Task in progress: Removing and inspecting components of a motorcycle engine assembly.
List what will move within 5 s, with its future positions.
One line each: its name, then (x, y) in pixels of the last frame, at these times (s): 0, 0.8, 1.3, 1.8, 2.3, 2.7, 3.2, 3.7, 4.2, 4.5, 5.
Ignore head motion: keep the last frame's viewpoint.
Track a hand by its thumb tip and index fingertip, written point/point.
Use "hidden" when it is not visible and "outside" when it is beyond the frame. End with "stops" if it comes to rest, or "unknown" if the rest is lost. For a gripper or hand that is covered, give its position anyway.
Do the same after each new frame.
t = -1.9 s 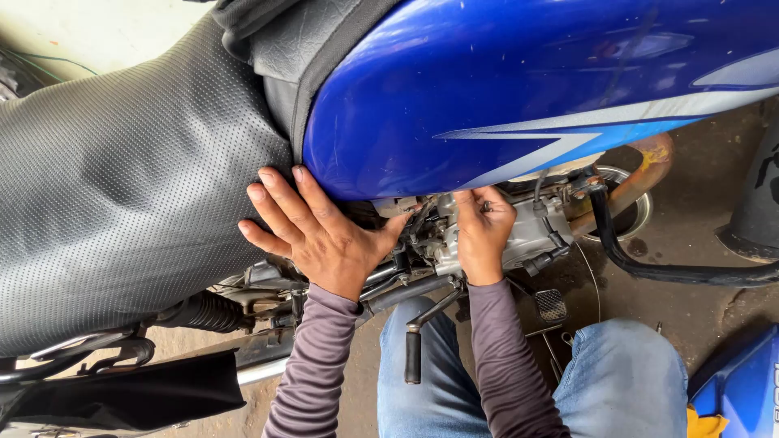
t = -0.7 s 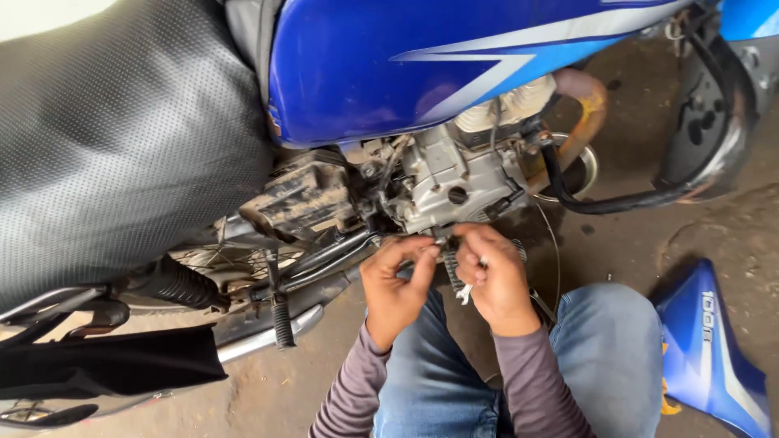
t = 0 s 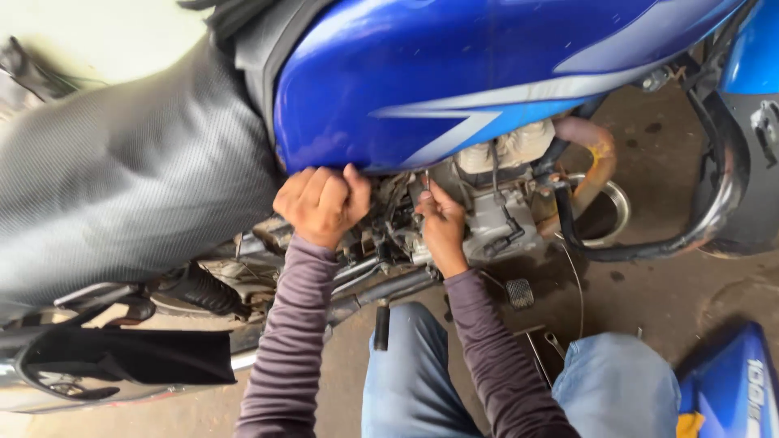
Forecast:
left hand: (346, 161)/(335, 200) (356, 152)/(353, 191) (357, 150)/(353, 187) (385, 143)/(376, 174) (379, 151)/(373, 179) (372, 145)/(368, 173) (382, 154)/(377, 176) (396, 171)/(384, 193) stops
right hand: (422, 194)/(423, 178) (418, 170)/(411, 167) (423, 164)/(416, 162) (417, 142)/(412, 145) (405, 139)/(401, 127) (402, 142)/(401, 129) (403, 142)/(400, 128) (402, 146)/(401, 133) (414, 153)/(412, 150) (423, 162)/(419, 160) (421, 167)/(415, 163)

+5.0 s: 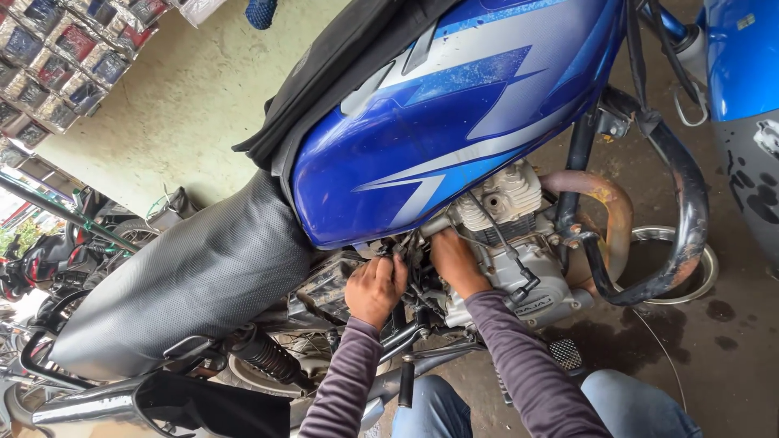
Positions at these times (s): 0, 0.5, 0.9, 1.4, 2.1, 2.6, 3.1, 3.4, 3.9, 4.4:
small silver spanner: hidden hidden hidden hidden hidden (462, 282) (419, 264) (416, 252) (415, 254) hidden
left hand: (396, 254)/(387, 275) (409, 256)/(400, 277) (420, 255)/(414, 273) (416, 256)/(410, 274) (420, 257)/(408, 266) (382, 291)/(377, 296) (389, 306)/(397, 307) (393, 305)/(401, 301) (367, 268)/(360, 259) (369, 265)/(368, 258)
right hand: (440, 246)/(434, 243) (439, 247)/(441, 244) (426, 233)/(427, 217) (435, 209)/(421, 208) (475, 238)/(452, 242) (439, 275)/(435, 276) (392, 255)/(396, 256) (390, 245)/(396, 252) (390, 249)/(395, 248) (392, 255)/(382, 248)

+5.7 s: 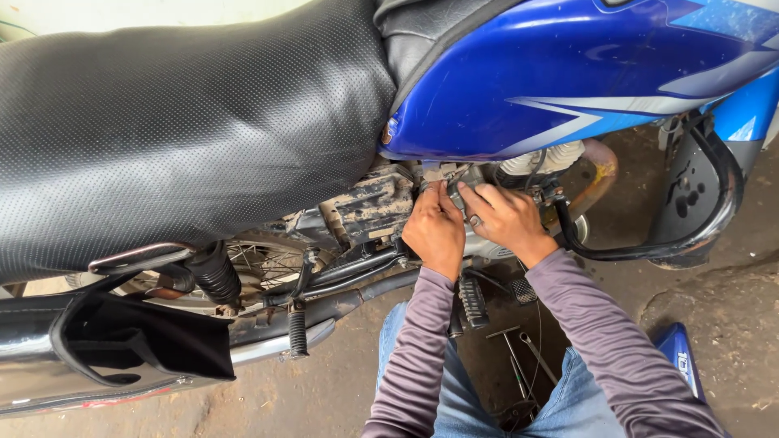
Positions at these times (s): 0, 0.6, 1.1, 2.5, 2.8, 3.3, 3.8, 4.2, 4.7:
small silver spanner: (475, 220) (468, 217) (466, 210) (464, 206) (469, 211) (479, 209) hidden hidden hidden
left hand: (442, 184)/(441, 183) (442, 184)/(442, 184) (442, 185)/(441, 182) (443, 184)/(442, 181) (443, 183)/(442, 181) (442, 182)/(442, 182) (442, 184)/(443, 183) (441, 202)/(429, 198) (438, 196)/(423, 188)
right hand: (477, 206)/(459, 181) (470, 200)/(458, 174) (466, 198)/(455, 169) (464, 199)/(458, 169) (468, 200)/(461, 171) (479, 185)/(469, 165) (489, 175)/(473, 151) (490, 174)/(472, 154) (488, 175)/(466, 155)

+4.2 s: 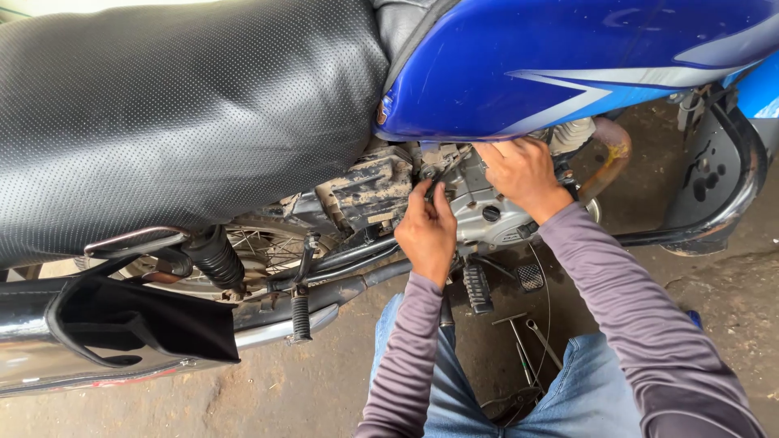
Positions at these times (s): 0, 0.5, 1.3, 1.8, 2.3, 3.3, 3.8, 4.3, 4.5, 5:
small silver spanner: hidden hidden hidden (483, 183) (460, 195) (444, 195) hidden hidden hidden hidden
left hand: (440, 186)/(428, 181) (438, 180)/(422, 172) (434, 180)/(422, 173) (443, 201)/(418, 180) (449, 219)/(420, 185) (436, 216)/(425, 185) (426, 190)/(418, 195) (430, 182)/(424, 186) stops
right hand: (492, 156)/(473, 135) (490, 157)/(467, 136) (482, 153)/(474, 147) (466, 157)/(466, 146) (436, 183)/(440, 167) (427, 182)/(442, 173) (426, 179)/(445, 179) stops

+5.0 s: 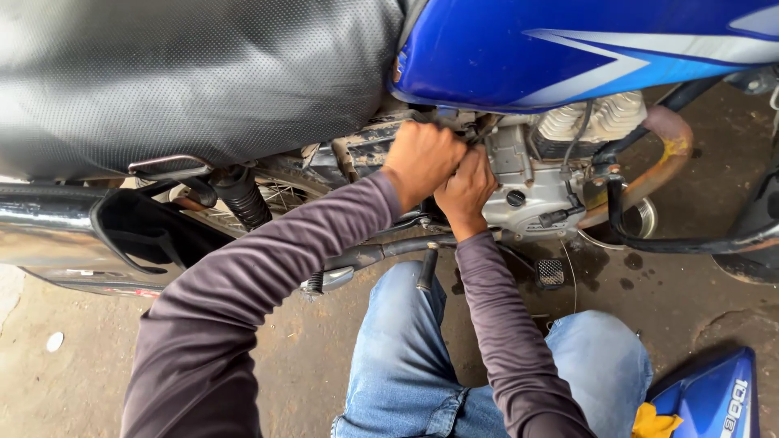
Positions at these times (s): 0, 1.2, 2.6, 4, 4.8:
left hand: (445, 157)/(440, 162) (433, 156)/(421, 151) (437, 161)/(416, 150) (439, 150)/(433, 150) (442, 147)/(437, 148)
right hand: (442, 153)/(463, 155) (455, 151)/(460, 141) stops

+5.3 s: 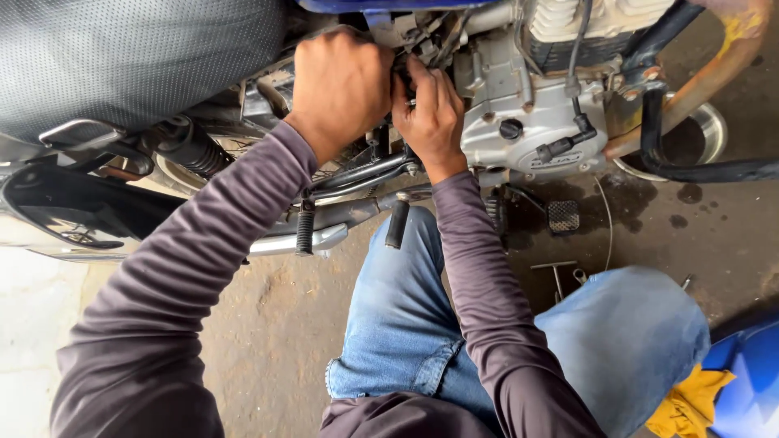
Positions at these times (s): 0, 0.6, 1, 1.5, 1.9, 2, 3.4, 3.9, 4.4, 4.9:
small silver spanner: hidden hidden hidden (412, 118) (415, 124) (414, 123) (397, 128) hidden hidden hidden
left hand: (389, 75)/(376, 72) (397, 85)/(373, 79) (393, 76)/(374, 73) (354, 93)/(340, 74) (342, 97)/(325, 77) (341, 98)/(323, 77) (335, 103)/(318, 82) (334, 101)/(319, 80) (334, 97)/(320, 77) (391, 143)/(385, 109)
right hand: (400, 72)/(412, 56) (401, 71)/(417, 56) (403, 71)/(413, 51) (394, 91)/(398, 63) (389, 96)/(400, 77) (388, 96)/(399, 77) (378, 94)/(389, 86) (383, 92)/(379, 78) (372, 86)/(397, 87) (380, 84)/(402, 92)

